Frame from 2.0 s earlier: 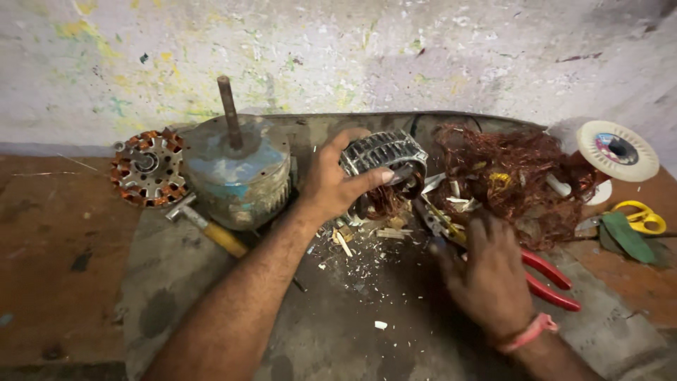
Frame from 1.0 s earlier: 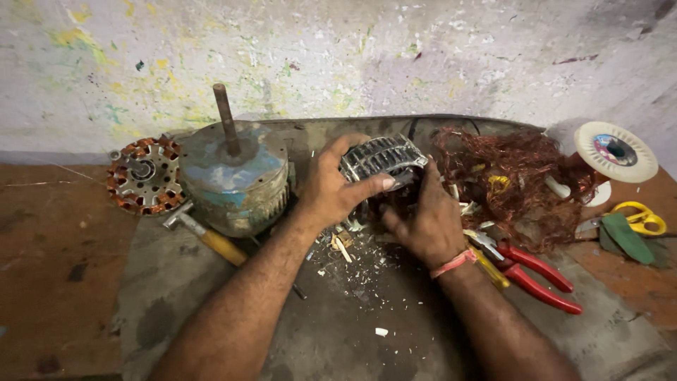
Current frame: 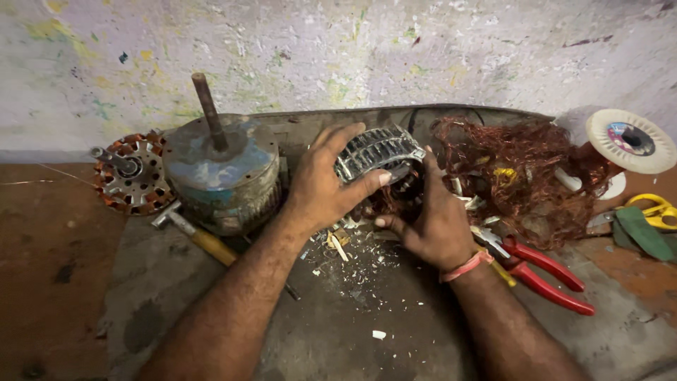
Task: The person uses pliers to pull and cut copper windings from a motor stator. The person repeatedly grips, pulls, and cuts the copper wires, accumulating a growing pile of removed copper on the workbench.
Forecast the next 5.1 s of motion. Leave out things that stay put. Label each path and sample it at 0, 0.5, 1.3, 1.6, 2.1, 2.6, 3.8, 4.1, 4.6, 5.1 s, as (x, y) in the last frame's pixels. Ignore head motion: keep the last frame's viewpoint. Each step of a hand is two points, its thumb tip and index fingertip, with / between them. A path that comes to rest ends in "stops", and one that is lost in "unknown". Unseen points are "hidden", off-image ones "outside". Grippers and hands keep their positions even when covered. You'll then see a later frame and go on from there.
left hand: (387, 178)/(359, 126) (387, 176)/(359, 126) (364, 158)/(353, 131) (362, 157)/(348, 144) (364, 158)/(336, 144) (362, 157)/(342, 146) (356, 151)/(363, 154) (363, 150)/(355, 146) (364, 151)/(348, 150) (361, 144)/(346, 134)
right hand: (379, 222)/(430, 146) (378, 215)/(433, 150) (439, 180)/(442, 192) (390, 214)/(403, 189) (382, 238)/(386, 185) (377, 252)/(379, 214) (386, 223)/(429, 147) (393, 209)/(432, 151) (391, 194)/(432, 166) (390, 219)/(423, 148)

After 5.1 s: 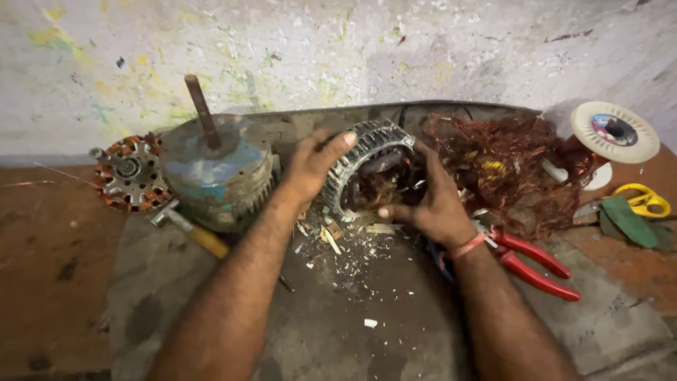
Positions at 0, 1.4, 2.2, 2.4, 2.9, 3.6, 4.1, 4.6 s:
left hand: (348, 139)/(336, 131) (360, 190)/(369, 130) (367, 177)/(369, 129) (360, 184)/(363, 131) (366, 182)/(367, 136) (372, 165)/(342, 121) (373, 166)/(346, 126) (368, 160)/(343, 124)
right hand: (378, 211)/(408, 142) (381, 211)/(408, 156) (389, 190)/(414, 136) (379, 185)/(411, 130) (386, 178)/(415, 157) (369, 222)/(372, 201) (378, 211)/(382, 209) (384, 224)/(384, 190)

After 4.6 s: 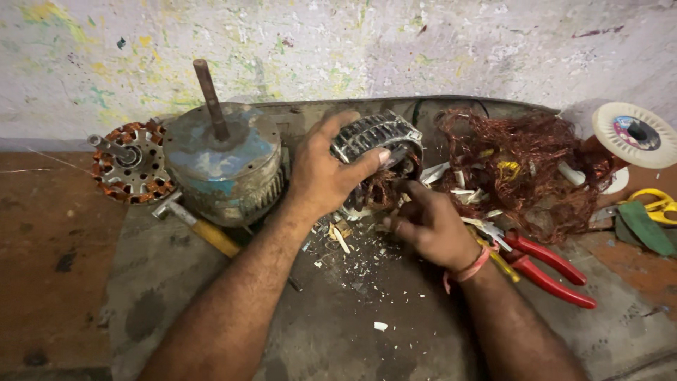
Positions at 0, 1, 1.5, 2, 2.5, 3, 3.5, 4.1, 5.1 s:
blue-handled long-nose pliers: (448, 253) (448, 253) (448, 253) (448, 253) (448, 253) (448, 253) (438, 233) (446, 242) (409, 243)
right hand: (393, 223)/(394, 187) (385, 219)/(384, 194) (374, 213)/(365, 192) (378, 216)/(382, 198) (377, 197)/(385, 186) (462, 237)/(484, 236) (447, 261)/(457, 240) (461, 288)/(440, 238) (420, 268)/(427, 253)

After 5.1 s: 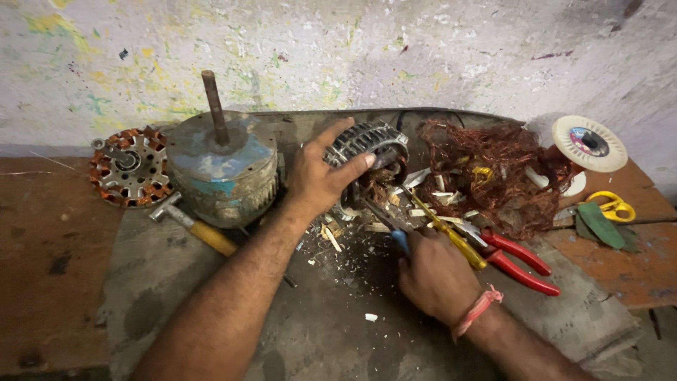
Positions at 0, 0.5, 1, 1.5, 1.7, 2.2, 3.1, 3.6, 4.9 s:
blue-handled long-nose pliers: (397, 234) (394, 232) (393, 233) (392, 220) (391, 227) (392, 211) (385, 219) (370, 211) (389, 214)
left hand: (369, 161)/(347, 124) (365, 156)/(345, 122) (368, 160)/(348, 121) (361, 174)/(351, 128) (356, 181)/(355, 127) (360, 172)/(350, 127) (351, 181)/(350, 127) (362, 170)/(346, 123) (363, 188)/(358, 128)
right hand: (405, 260)/(411, 247) (401, 259)/(410, 249) (399, 257)/(409, 257) (386, 229)/(388, 238) (394, 225)/(387, 242) (400, 233)/(417, 227) (391, 220)/(391, 233) (387, 245)/(392, 236) (393, 214)/(386, 227)

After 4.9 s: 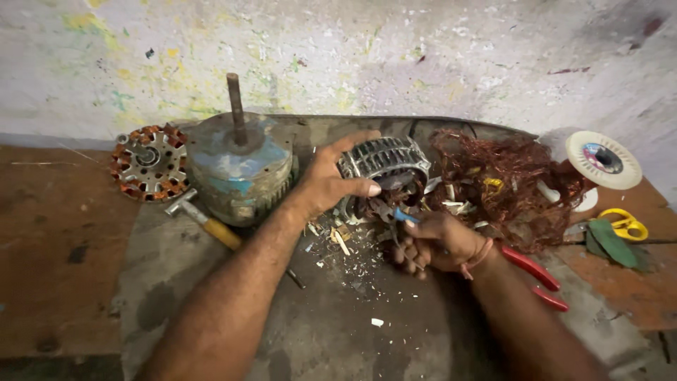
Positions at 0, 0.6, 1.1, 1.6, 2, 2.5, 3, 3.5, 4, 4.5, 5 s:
blue-handled long-nose pliers: (400, 220) (384, 223) (401, 220) (393, 211) (413, 219) (397, 220) (399, 224) (395, 224) (400, 220) (383, 215) (397, 214)
left hand: (378, 193)/(375, 134) (384, 182)/(370, 134) (376, 193)/(378, 137) (376, 180)/(364, 133) (376, 174)/(360, 130) (378, 179)/(364, 136) (369, 153)/(346, 128) (386, 170)/(369, 131) (377, 169)/(365, 141) (380, 174)/(368, 140) (375, 168)/(365, 138)
right hand: (404, 221)/(396, 233) (398, 243)/(406, 224) (402, 221)/(401, 232) (414, 231)/(423, 227) (426, 238)/(442, 240) (412, 243)/(417, 240) (408, 225)/(391, 239) (399, 248)/(405, 238) (407, 216)/(398, 234) (396, 245)/(403, 245) (400, 208)/(386, 221)

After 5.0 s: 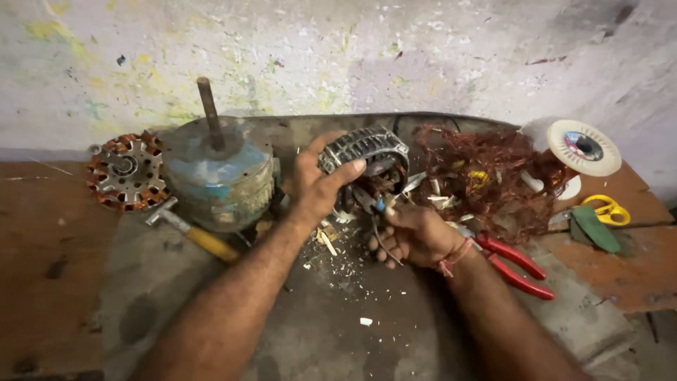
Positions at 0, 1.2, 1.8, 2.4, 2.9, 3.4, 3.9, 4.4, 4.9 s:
ribbed metal motor stator: (364, 169) (377, 177) (367, 173) (364, 173) (368, 175) (371, 177) (366, 175) (385, 168) (380, 163)
blue-handled long-nose pliers: (379, 214) hidden (444, 239) (441, 247) (439, 256) (439, 256) (439, 256) (439, 256) hidden
left hand: (358, 168)/(348, 138) (379, 180)/(361, 145) (358, 171)/(352, 139) (353, 175)/(349, 138) (361, 182)/(355, 140) (381, 184)/(348, 140) (377, 206)/(352, 181) (398, 157)/(364, 126) (391, 142)/(354, 120)
right hand: (386, 207)/(373, 221) (365, 221)/(365, 216) (443, 261)/(461, 247) (371, 222)/(381, 183) (350, 235)/(354, 202) (376, 211)/(379, 191) (388, 150)/(401, 135) (414, 126)/(427, 126) (368, 185)/(397, 169)

